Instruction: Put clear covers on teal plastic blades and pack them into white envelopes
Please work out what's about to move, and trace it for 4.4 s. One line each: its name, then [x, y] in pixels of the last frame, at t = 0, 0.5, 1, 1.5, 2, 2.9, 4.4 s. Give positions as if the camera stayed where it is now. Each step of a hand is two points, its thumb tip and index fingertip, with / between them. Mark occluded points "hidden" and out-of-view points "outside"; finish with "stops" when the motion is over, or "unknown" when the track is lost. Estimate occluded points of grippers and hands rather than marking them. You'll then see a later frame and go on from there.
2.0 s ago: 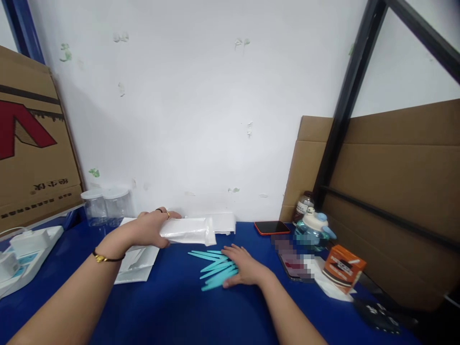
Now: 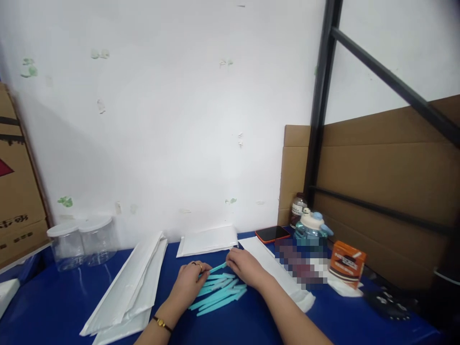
left hand: [208, 271]/[213, 272] [199, 268]/[202, 261] [203, 274]/[202, 276] [208, 282]/[206, 279] [202, 273]/[201, 270] [205, 274]/[203, 272] [198, 279]/[198, 280]
right hand: [229, 264]/[227, 267] [231, 262]/[230, 262] [231, 274]/[233, 273] [224, 283]/[225, 278] [234, 266]/[235, 263] [232, 269]/[233, 266] [239, 269]/[240, 265]

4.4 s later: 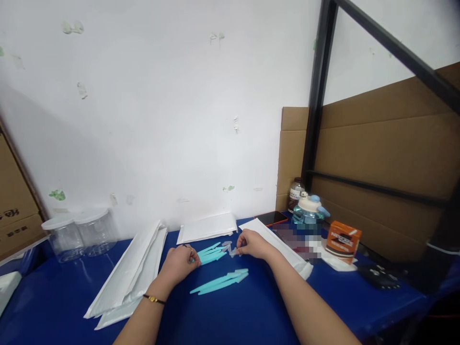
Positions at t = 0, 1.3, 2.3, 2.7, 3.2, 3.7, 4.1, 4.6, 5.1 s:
teal plastic blade: [219, 286] [219, 286] [219, 286] [225, 286] [219, 277] [212, 278] [210, 280] [215, 280] [216, 279]
left hand: [198, 263]/[198, 264] [200, 266]/[199, 271] [200, 267]/[199, 271] [222, 295]/[220, 281] [214, 277]/[214, 282] [206, 276]/[204, 278] [200, 269]/[203, 271] [212, 284]/[211, 283] [211, 284]/[210, 283]
right hand: [238, 252]/[239, 249] [234, 258]/[236, 258] [240, 261]/[240, 257] [246, 292]/[243, 284] [235, 278]/[234, 275] [241, 260]/[240, 259] [245, 254]/[241, 258] [244, 270]/[240, 270] [242, 279]/[242, 278]

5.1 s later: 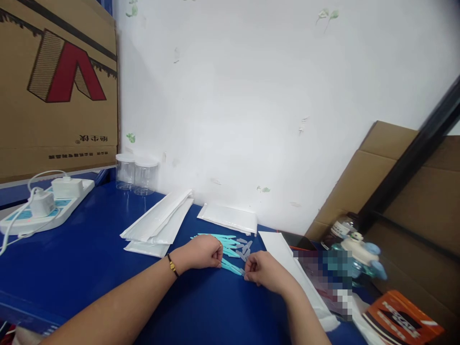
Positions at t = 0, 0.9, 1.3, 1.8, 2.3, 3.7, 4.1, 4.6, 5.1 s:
teal plastic blade: [224, 265] [222, 276] stops
teal plastic blade: hidden hidden hidden hidden hidden [222, 252] [222, 253] [222, 253] [219, 261]
left hand: [219, 266]/[218, 265] [220, 264]/[219, 259] [219, 258]/[217, 260] [222, 264]/[221, 267] [218, 251]/[217, 251] [224, 244]/[218, 252] [226, 249]/[218, 255] [217, 247]/[216, 251] [220, 242]/[216, 247]
right hand: [249, 280]/[249, 279] [258, 266]/[255, 265] [257, 273]/[252, 274] [246, 274]/[243, 277] [246, 257]/[245, 258] [245, 247]/[243, 249] [240, 261]/[238, 263] [259, 254]/[256, 253] [252, 255]/[254, 255]

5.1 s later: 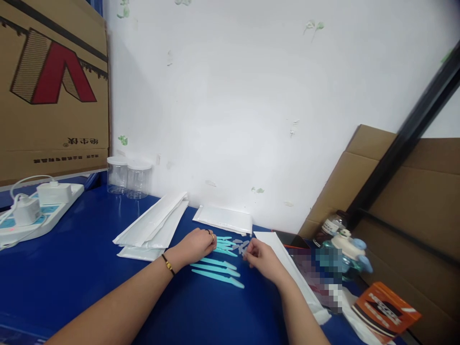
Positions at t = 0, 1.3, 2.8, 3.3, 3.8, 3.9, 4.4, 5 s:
left hand: [215, 244]/[211, 249] [218, 243]/[215, 250] [216, 244]/[215, 249] [214, 254]/[216, 255] [210, 247]/[210, 247] [210, 246]/[209, 247] [210, 242]/[209, 246] [215, 243]/[214, 247]
right hand: [247, 256]/[249, 256] [238, 261]/[237, 260] [240, 257]/[236, 254] [244, 249]/[240, 252] [247, 255]/[246, 255] [246, 257]/[247, 257] [246, 257]/[243, 257] [238, 254]/[235, 252]

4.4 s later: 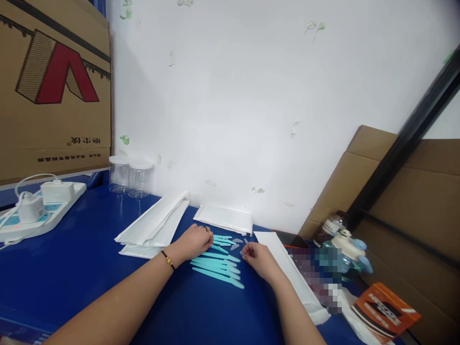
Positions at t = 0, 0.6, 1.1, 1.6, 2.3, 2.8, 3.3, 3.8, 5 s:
left hand: [210, 241]/[210, 245] [215, 242]/[214, 246] [217, 248]/[217, 252] [211, 243]/[213, 239] [212, 242]/[210, 246] [215, 244]/[213, 250] [212, 239]/[213, 238] [210, 241]/[210, 243] [214, 240]/[215, 237]
right hand: [246, 256]/[243, 256] [238, 253]/[235, 251] [234, 256]/[231, 254] [240, 252]/[234, 250] [241, 252]/[238, 254] [234, 253]/[229, 255] [246, 246]/[237, 237] [243, 248]/[238, 248] [245, 242]/[239, 240]

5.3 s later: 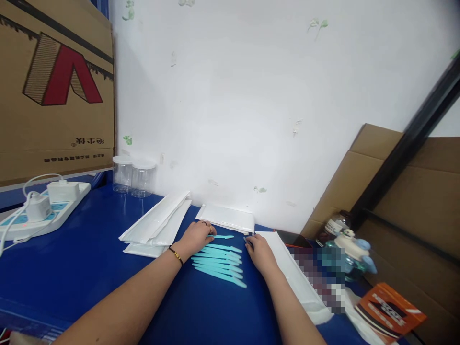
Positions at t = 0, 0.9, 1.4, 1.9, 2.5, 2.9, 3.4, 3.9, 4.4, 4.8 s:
white padded envelope: [292, 272] [292, 272] [292, 272] [292, 272] [292, 272] [292, 272] [292, 272] [292, 272] [291, 272] [289, 317]
bunch of teal plastic blades: [219, 264] [219, 264] [219, 264] [226, 264] [234, 259] [239, 235] [239, 255] [336, 331] [313, 315] outside
left hand: [213, 237]/[215, 237] [214, 231]/[216, 235] [218, 234]/[219, 239] [220, 279]/[228, 238] [222, 266]/[227, 259] [241, 248]/[243, 246] [251, 266]/[247, 258] outside [272, 317]/[289, 264] outside/[332, 303]
right hand: [249, 243]/[246, 242] [249, 239]/[244, 233] [243, 244]/[238, 242] [241, 243]/[235, 242] [246, 234]/[240, 233] [263, 214]/[250, 203] [242, 233]/[241, 210] [347, 306]/[338, 327] [325, 325]/[312, 317] outside

